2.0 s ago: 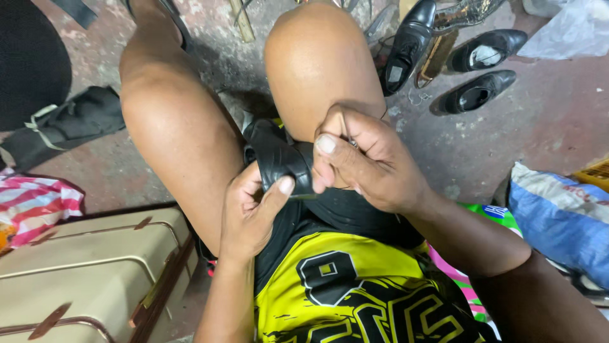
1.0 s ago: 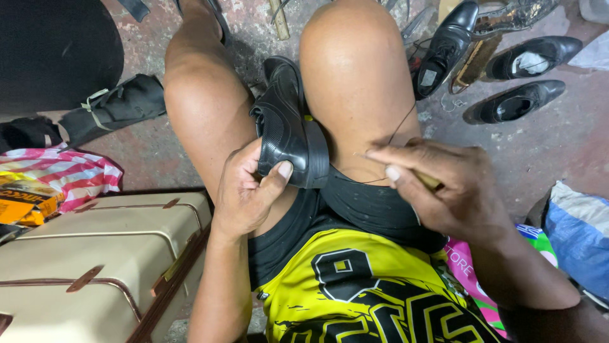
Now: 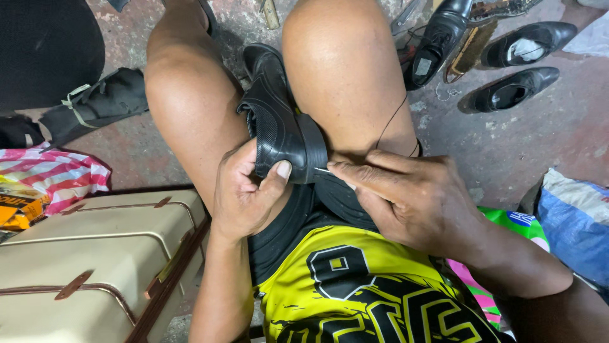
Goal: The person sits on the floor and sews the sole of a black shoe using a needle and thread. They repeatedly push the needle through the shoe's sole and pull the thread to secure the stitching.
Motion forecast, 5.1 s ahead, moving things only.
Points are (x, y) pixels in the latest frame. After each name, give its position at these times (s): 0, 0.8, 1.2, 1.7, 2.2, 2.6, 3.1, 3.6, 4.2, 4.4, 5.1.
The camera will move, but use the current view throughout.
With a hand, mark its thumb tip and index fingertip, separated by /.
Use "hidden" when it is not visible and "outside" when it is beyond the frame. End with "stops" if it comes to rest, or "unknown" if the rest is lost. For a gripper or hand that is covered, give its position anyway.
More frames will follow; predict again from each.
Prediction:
black leather dress shoe: (281, 122) (274, 114) (271, 121) (268, 117) (263, 116) (263, 118) (272, 113) (300, 101) (301, 112) (300, 115) (284, 113)
stitching awl with wooden handle: (326, 171) (335, 156) (334, 164) (327, 165) (324, 165) (323, 166) (373, 163) (413, 160) (400, 162) (396, 163) (352, 160)
black sewing thread: (392, 119) (392, 119) (392, 119) (392, 119) (392, 119) (392, 119) (404, 113) (375, 175) (283, 172) (418, 110) (400, 113)
left hand: (286, 164)/(295, 154) (310, 164)/(305, 151) (315, 176)/(307, 157) (312, 175)/(301, 154) (313, 175)/(301, 152) (315, 176)/(304, 153) (256, 169)/(261, 169) (234, 172)/(245, 154) (252, 151)/(260, 157) (291, 152)/(301, 160) (309, 167)/(316, 158)
right hand: (359, 186)/(334, 164) (367, 192)/(347, 152) (357, 174)/(347, 161) (338, 168)/(339, 161) (336, 166)/(344, 163) (330, 165)/(339, 159) (356, 158)/(367, 155) (387, 155)/(397, 155) (372, 160)/(384, 161) (373, 167)/(380, 166) (356, 171)/(364, 162)

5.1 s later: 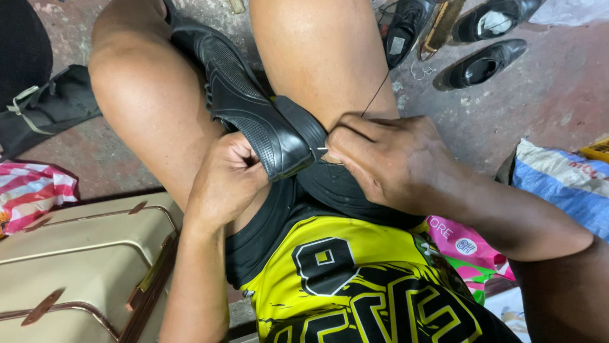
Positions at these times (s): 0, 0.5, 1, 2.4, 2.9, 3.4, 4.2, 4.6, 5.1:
black leather dress shoe: (249, 105) (247, 109) (251, 113) (246, 112) (246, 112) (246, 112) (246, 112) (246, 112) (236, 184)
stitching awl with wooden handle: (325, 149) (327, 148) (372, 141) (399, 181) (360, 165) (404, 180) outside (316, 197) hidden
black sewing thread: (375, 95) (368, 94) (340, 147) (376, 123) (305, 188) (290, 181) (296, 148) (290, 147) (303, 148)
left hand: (285, 159)/(291, 150) (276, 161)/(289, 151) (269, 157)/(273, 151) (276, 192)/(265, 144) (307, 182)/(262, 130) (292, 179)/(267, 142) (267, 180)/(216, 146) (261, 145)/(217, 114) (265, 140)/(233, 117)
right hand: (331, 159)/(339, 150) (323, 171)/(347, 146) (343, 157)/(384, 133) (357, 197)/(365, 193) (312, 178)/(321, 174) (340, 203)/(358, 192) (457, 5)/outside (325, 201)/(312, 163) (291, 233)/(263, 202)

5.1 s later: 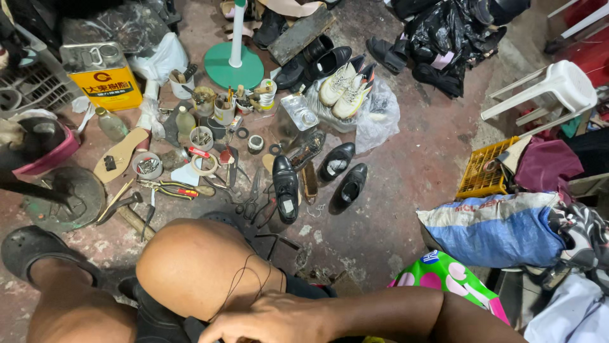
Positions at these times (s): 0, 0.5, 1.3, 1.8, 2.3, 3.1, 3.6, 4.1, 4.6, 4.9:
black leather dress shoe: (167, 324) (156, 321) (166, 274) (181, 265) (173, 274) (174, 276) (170, 272) (168, 268) (178, 274) (179, 285)
stitching awl with wooden handle: hidden hidden (265, 264) (268, 262) (269, 259) (272, 252) (263, 265) (240, 278) (287, 235) (311, 213)
black sewing thread: (238, 281) (238, 278) outside (109, 326) (109, 326) (257, 265) (105, 317) (270, 232) (265, 277) (267, 256)
left hand: (203, 292)/(168, 288) (210, 282)/(187, 279) outside (214, 296)/(211, 282) (210, 316)/(213, 303) (211, 318)/(211, 307) (222, 312)/(222, 299) (244, 314)/(243, 306) (221, 327)/(229, 305) (221, 312)/(218, 303)
right hand: outside/(206, 339) (235, 337)/(201, 330) (245, 301)/(228, 263) (246, 299)/(231, 259) (290, 295)/(256, 244) (272, 256)/(279, 261) (250, 278)/(262, 282) (221, 286)/(243, 280) (244, 244)/(258, 255) (298, 194)/(291, 207)

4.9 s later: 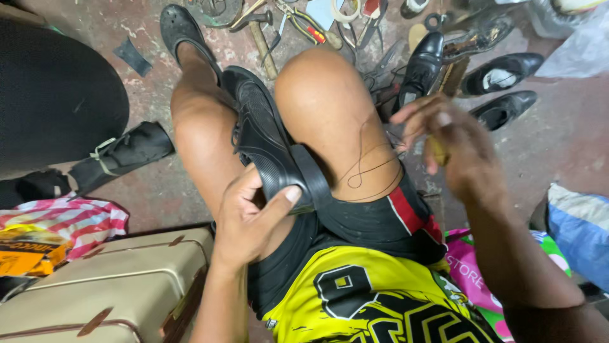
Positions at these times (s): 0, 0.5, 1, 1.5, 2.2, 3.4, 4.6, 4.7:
black leather dress shoe: (271, 148) (267, 140) (285, 151) (282, 147) (273, 148) (276, 137) (272, 133) (271, 133)
stitching awl with wooden handle: (436, 148) (390, 162) (360, 196) (344, 196) (320, 197) (340, 180) (344, 174) (341, 173)
black sewing thread: (364, 167) (364, 141) stops
left hand: (294, 192)/(295, 183) (283, 185)/(287, 176) (319, 206)/(304, 170) (300, 192)/(306, 177) (296, 205)/(296, 194) (322, 190)/(319, 177) (304, 185)/(301, 168) (305, 183)/(300, 168)
right hand: (435, 116)/(415, 128) (400, 174)/(391, 165) (336, 199)/(344, 193) (359, 181)/(354, 173) (352, 203)/(330, 190) (379, 208)/(349, 181) (355, 174)/(364, 168) (351, 176)/(362, 168)

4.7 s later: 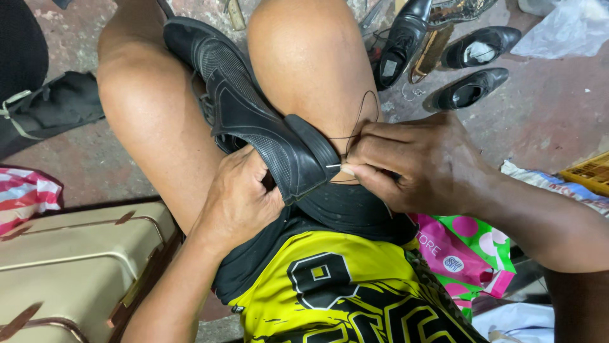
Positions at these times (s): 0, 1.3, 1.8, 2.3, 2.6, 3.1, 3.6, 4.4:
black leather dress shoe: (255, 112) (242, 108) (245, 111) (256, 125) (249, 120) (248, 119) (244, 117) (237, 117)
stitching awl with wooden handle: (341, 167) (376, 165) (377, 168) (336, 178) (329, 177) (325, 176) (358, 164) (342, 203)
black sewing thread: (362, 119) (190, 187) (369, 118) (364, 120) (356, 120) (354, 118) (346, 127) (347, 126)
left hand: (295, 174)/(291, 157) (139, 210)/(138, 202) (286, 193)/(277, 190) (267, 173)/(275, 164) (269, 186)/(275, 190) (275, 184)/(284, 180) (272, 179)/(274, 184) (268, 199)/(261, 192)
right hand: (352, 170)/(367, 163) (350, 166)/(358, 163) (348, 172)/(360, 168) (346, 187)/(346, 177) (342, 188)/(340, 179) (347, 194)/(345, 177) (349, 180)/(393, 162) (316, 238)/(313, 179)

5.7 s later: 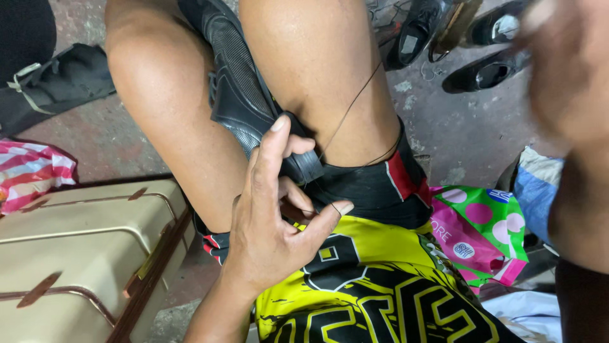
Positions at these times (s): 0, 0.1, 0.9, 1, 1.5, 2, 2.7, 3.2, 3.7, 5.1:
black leather dress shoe: (245, 95) (245, 95) (262, 96) (261, 94) (271, 96) (267, 97) (262, 98) (254, 106) (248, 87) (248, 90)
stitching awl with wooden handle: hidden hidden (350, 165) (349, 160) (373, 150) (368, 153) (365, 161) (333, 148) (298, 135) (334, 160)
black sewing thread: (347, 110) (350, 105) (374, 89) (371, 87) (230, 174) (191, 153) (191, 153) (184, 152) (180, 141) (370, 108)
left hand: (343, 207)/(274, 120) (343, 205)/(271, 118) (292, 159)/(290, 154) (291, 162)/(294, 154) (160, 173)/(151, 188) (299, 163)/(294, 149) (277, 158)/(256, 173) (292, 172)/(307, 156) (284, 173)/(288, 159) (288, 165)/(284, 156)
right hand: (518, 54)/(510, 44) (470, 102)/(457, 87) (313, 191)/(321, 133) (314, 183)/(320, 131) (332, 172)/(334, 126) (331, 176)/(334, 130) (338, 184)/(341, 131) (356, 159)/(359, 179) (274, 135)/(293, 139) (369, 176)/(347, 155)

